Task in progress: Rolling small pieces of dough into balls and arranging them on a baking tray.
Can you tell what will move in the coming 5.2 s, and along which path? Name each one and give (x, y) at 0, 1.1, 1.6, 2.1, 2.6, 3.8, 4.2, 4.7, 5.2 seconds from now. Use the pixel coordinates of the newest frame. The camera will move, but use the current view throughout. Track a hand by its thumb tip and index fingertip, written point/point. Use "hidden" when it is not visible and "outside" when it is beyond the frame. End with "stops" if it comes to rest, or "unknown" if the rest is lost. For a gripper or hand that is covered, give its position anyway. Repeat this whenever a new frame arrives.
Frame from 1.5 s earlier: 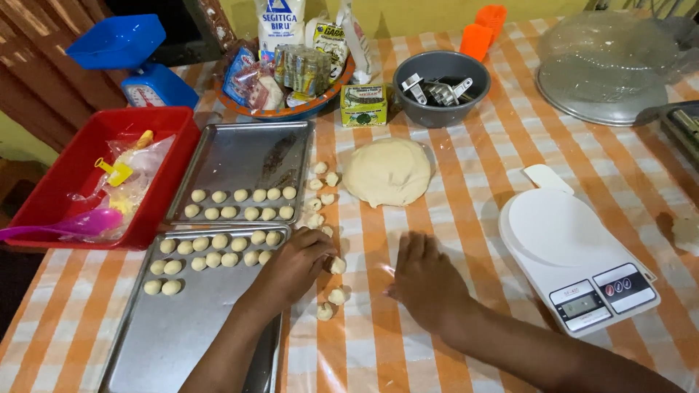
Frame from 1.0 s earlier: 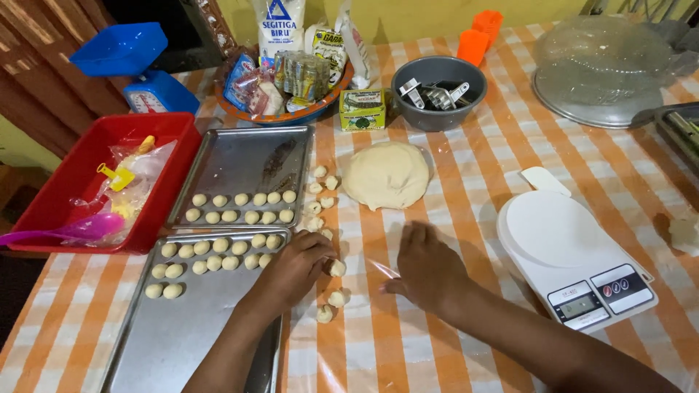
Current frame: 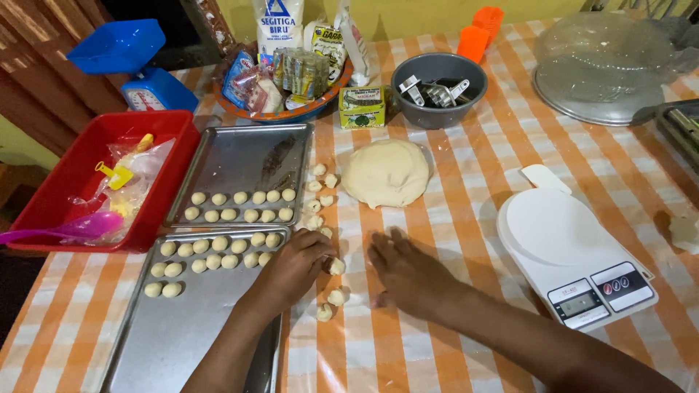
right hand: (379, 302)/(371, 249) (396, 298)/(406, 245) (390, 285)/(410, 226) (379, 290)/(383, 234) (386, 312)/(385, 256) (393, 287)/(404, 229) (380, 328)/(369, 259) (400, 285)/(409, 232) (385, 300)/(379, 240)

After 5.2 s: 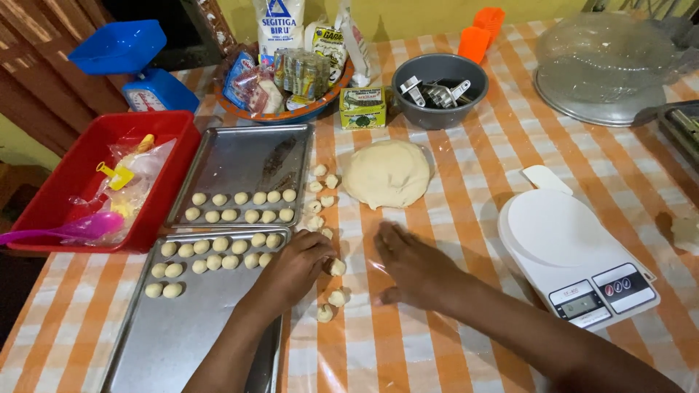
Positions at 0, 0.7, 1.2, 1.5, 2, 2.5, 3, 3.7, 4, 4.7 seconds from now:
small dough ball: hidden (406, 253) (389, 247) (377, 244) (251, 247) (196, 286) stops
left hand: (324, 260)/(337, 259) (343, 256)/(352, 246) (388, 257)/(394, 250) (378, 248)/(387, 245) (258, 255)/(264, 240) (204, 291)/(211, 278) (323, 275)/(325, 265) (327, 252)/(330, 255) (326, 259)/(332, 255) (327, 258)/(328, 259)
right hand: (384, 302)/(379, 242) (398, 312)/(415, 252) (392, 309)/(392, 248) (389, 287)/(391, 263) (344, 283)/(332, 264) (369, 260)/(359, 248) (380, 261)/(348, 244) (365, 278)/(363, 243) (378, 274)/(395, 222) (376, 272)/(397, 215)

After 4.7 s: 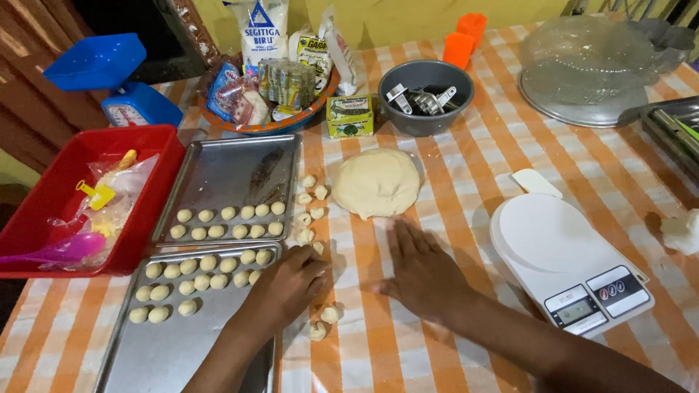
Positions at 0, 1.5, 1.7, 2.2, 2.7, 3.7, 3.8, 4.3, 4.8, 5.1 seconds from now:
left hand: (320, 274)/(322, 274) (309, 276)/(317, 275) (316, 278)/(319, 277) (319, 277)/(320, 278) (320, 277)/(323, 278) (305, 278)/(325, 273) (313, 273)/(328, 265) (316, 273)/(314, 276) (317, 276)/(318, 280) (319, 280)/(317, 278)
right hand: (371, 286)/(390, 226) (373, 286)/(385, 229) (379, 324)/(393, 259) (369, 294)/(373, 241) (366, 356)/(368, 276) (357, 338)/(354, 268) (355, 316)/(359, 245) (375, 323)/(394, 261) (355, 312)/(352, 253) (366, 287)/(392, 227)

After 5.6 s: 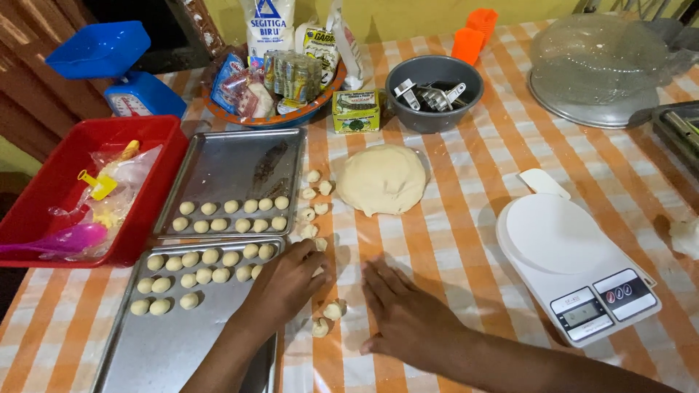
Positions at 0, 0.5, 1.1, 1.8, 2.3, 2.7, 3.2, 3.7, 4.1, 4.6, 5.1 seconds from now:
right hand: (360, 350)/(361, 277) (374, 295)/(399, 230) (359, 315)/(359, 244) (362, 351)/(365, 278) (361, 295)/(376, 234) (373, 313)/(403, 248) (361, 303)/(364, 242) (380, 314)/(404, 247) (357, 326)/(357, 259) (383, 286)/(398, 228) (386, 299)/(372, 248)

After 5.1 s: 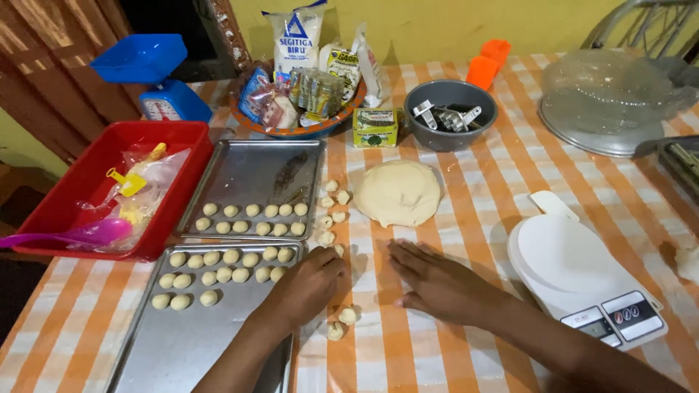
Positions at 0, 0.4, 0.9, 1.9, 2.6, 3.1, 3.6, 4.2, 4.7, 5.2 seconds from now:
left hand: (326, 274)/(342, 277) (336, 272)/(341, 278) (332, 278)/(347, 274) (335, 272)/(342, 275) (337, 277)/(345, 271) (337, 279)/(339, 273) (336, 278)/(340, 274) (339, 281)/(342, 276) (333, 275)/(342, 275) (335, 275)/(342, 274)
right hand: (399, 306)/(387, 256) (392, 330)/(405, 286) (400, 313)/(416, 283) (391, 301)/(398, 239) (391, 318)/(390, 260) (404, 317)/(420, 292) (398, 300)/(408, 242) (391, 318)/(390, 261) (408, 311)/(407, 306) (404, 301)/(414, 246)

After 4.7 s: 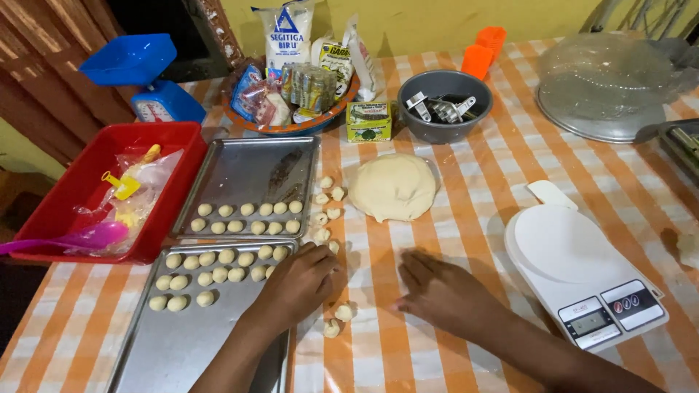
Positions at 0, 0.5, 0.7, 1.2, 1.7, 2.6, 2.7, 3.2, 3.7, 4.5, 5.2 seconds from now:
right hand: (405, 306)/(404, 301) (401, 296)/(410, 240) (400, 310)/(411, 267) (387, 303)/(391, 245) (381, 336)/(401, 285) (379, 321)/(375, 250) (385, 305)/(394, 240) (378, 328)/(375, 265) (401, 309)/(420, 264) (402, 302)/(417, 270) (407, 295)/(422, 270)

